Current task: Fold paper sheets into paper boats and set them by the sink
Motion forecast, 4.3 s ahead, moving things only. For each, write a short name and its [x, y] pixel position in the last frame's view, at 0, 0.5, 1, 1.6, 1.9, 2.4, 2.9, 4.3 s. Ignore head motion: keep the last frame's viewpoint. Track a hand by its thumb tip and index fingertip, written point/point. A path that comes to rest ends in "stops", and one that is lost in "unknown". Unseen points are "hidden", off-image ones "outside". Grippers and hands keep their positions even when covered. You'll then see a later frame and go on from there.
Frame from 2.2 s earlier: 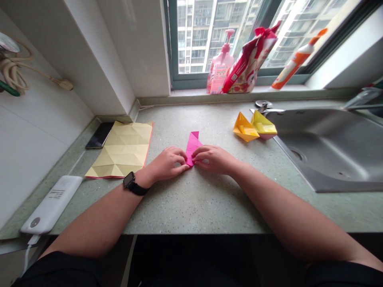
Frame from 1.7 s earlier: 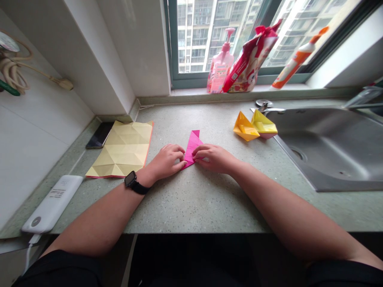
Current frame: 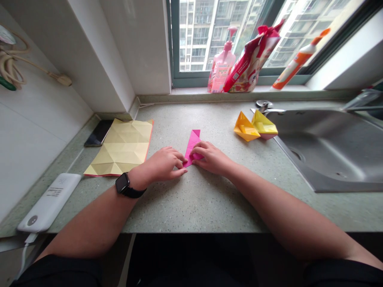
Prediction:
pink origami paper: [193, 147] [193, 147] [194, 148] [192, 148] [189, 148] [184, 156] [188, 153] [183, 148]
left hand: [187, 171]/[185, 174] [185, 172]/[181, 177] [187, 174]/[193, 168] [179, 158]/[177, 161] [178, 157]/[176, 152] [178, 156]/[177, 146] [185, 164]/[191, 155] [187, 165]/[195, 157]
right hand: [192, 161]/[190, 159] [189, 164]/[188, 153] [194, 158]/[193, 143] [198, 151]/[195, 150] [196, 154]/[193, 153] [193, 168]/[184, 158] [204, 153]/[199, 153] [198, 156]/[197, 159]

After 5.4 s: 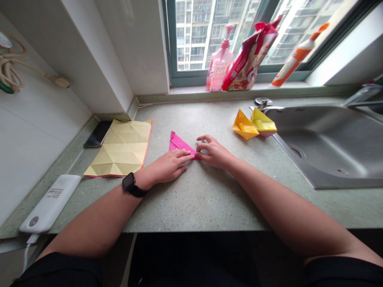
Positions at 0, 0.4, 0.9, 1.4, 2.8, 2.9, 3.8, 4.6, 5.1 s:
pink origami paper: [181, 146] [181, 146] [181, 146] [182, 147] [183, 148] [186, 148] [191, 154] [192, 155] [191, 151]
left hand: [187, 168]/[197, 159] [187, 167]/[196, 160] [188, 167]/[193, 164] [187, 167]/[193, 164] [186, 169]/[193, 163] [188, 171]/[195, 165] [183, 163]/[182, 160] [183, 162]/[183, 160] [183, 159]/[183, 154]
right hand: [196, 155]/[196, 155] [195, 155]/[196, 156] [192, 159]/[191, 146] [197, 157]/[194, 144] [199, 150]/[197, 135] [201, 141]/[198, 132] [199, 141]/[197, 139] [197, 143]/[197, 140] [195, 152]/[195, 140]

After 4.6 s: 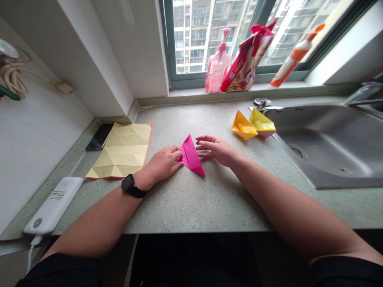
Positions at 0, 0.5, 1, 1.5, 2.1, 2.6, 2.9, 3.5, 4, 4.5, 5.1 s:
pink origami paper: [191, 156] [191, 152] [189, 144] [181, 148] [190, 155] [195, 154] [192, 152] [190, 156] [189, 157] [190, 159] [189, 160]
left hand: [183, 163]/[182, 161] [182, 161]/[182, 156] [190, 158]/[179, 132] [189, 159]/[180, 136] [196, 168]/[185, 138] [187, 154]/[186, 138] [179, 152]/[184, 145] [176, 154]/[183, 151] [174, 157]/[184, 157] [185, 157]/[186, 156] [191, 169]/[189, 147]
right hand: [196, 144]/[196, 141] [194, 153]/[194, 141] [193, 154]/[189, 154] [192, 155]/[193, 146] [190, 154]/[190, 150] [200, 148]/[193, 145] [201, 147]/[194, 141] [202, 154]/[189, 145] [202, 155]/[191, 152] [195, 155]/[190, 154] [189, 167]/[184, 148]

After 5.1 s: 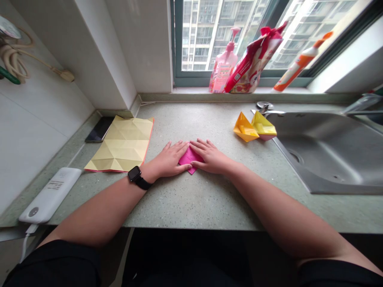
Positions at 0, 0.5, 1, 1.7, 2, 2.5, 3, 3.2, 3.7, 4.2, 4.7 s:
left hand: [191, 167]/[190, 146] [194, 169]/[193, 147] [195, 171]/[193, 146] [194, 170]/[196, 151] [192, 169]/[198, 153] [191, 168]/[198, 154] [188, 162]/[189, 147] [184, 159]/[187, 145] [175, 147]/[180, 136] [187, 163]/[186, 162] [182, 157]/[185, 159]
right hand: [189, 165]/[185, 145] [186, 162]/[187, 142] [185, 162]/[188, 142] [186, 164]/[188, 142] [187, 164]/[188, 143] [189, 163]/[191, 143] [190, 161]/[191, 142] [194, 155]/[196, 140] [200, 147]/[198, 138] [194, 157]/[191, 160] [196, 156]/[190, 157]

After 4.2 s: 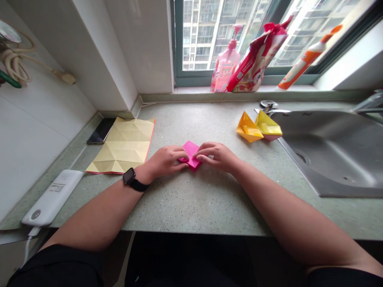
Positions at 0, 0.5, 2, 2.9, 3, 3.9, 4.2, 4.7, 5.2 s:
pink origami paper: [191, 155] [191, 152] [191, 161] [192, 164] [192, 164] [194, 166] stops
left hand: [188, 164]/[188, 164] [184, 159]/[187, 160] [183, 166]/[189, 168] [185, 159]/[183, 163] [185, 157]/[182, 161] [186, 157]/[189, 155] [190, 160]/[193, 157] [189, 162]/[193, 150] [188, 162]/[193, 151]
right hand: [196, 159]/[193, 161] [198, 157]/[191, 158] [198, 166]/[193, 169] [199, 158]/[200, 163] [199, 157]/[200, 161] [198, 153]/[198, 154] [196, 154]/[196, 151] [191, 161]/[192, 145] [206, 158]/[203, 140]

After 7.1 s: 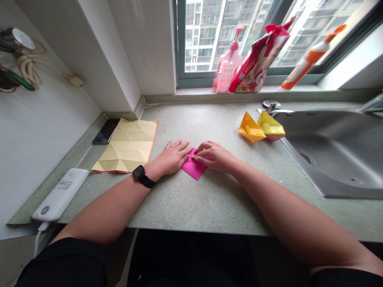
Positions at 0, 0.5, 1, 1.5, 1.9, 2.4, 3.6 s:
pink origami paper: [194, 163] [194, 163] [194, 162] [195, 161] [192, 152] [194, 156] [202, 149]
left hand: [188, 157]/[194, 149] [185, 157]/[191, 147] [181, 159]/[187, 150] [187, 158]/[187, 147] [191, 158]/[187, 132] [191, 154]/[192, 148] [191, 151]/[182, 153]
right hand: [194, 159]/[193, 163] [196, 158]/[195, 144] [201, 157]/[197, 151] [200, 153]/[200, 155] [200, 153]/[200, 156] [202, 152]/[202, 149] [200, 151]/[198, 148]

